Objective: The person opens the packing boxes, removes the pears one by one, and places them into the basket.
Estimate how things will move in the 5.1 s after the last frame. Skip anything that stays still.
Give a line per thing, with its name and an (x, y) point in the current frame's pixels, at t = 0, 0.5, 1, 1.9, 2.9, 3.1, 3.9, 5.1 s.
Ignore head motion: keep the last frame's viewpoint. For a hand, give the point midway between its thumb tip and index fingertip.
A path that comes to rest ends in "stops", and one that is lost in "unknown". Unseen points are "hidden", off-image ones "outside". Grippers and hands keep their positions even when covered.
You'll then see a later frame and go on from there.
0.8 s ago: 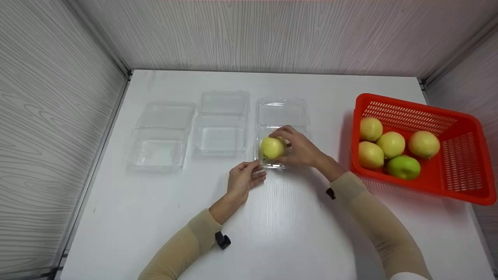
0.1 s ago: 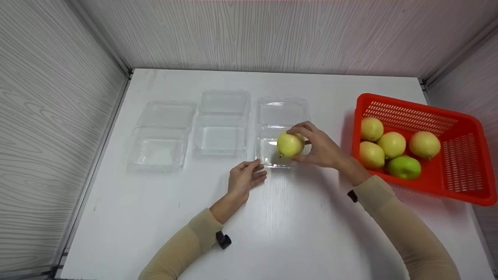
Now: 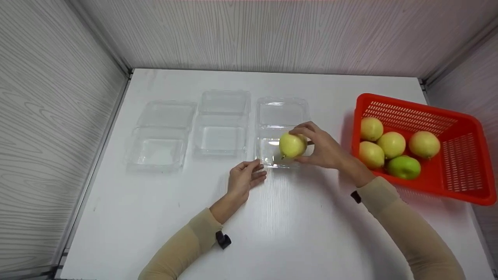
yellow pear: (293, 145) (308, 147) (344, 140) (423, 143) (439, 163) (436, 165) (431, 168) (436, 179)
right hand: (288, 144) (303, 146) (340, 139) (420, 139) (437, 157) (436, 159) (429, 161) (400, 142)

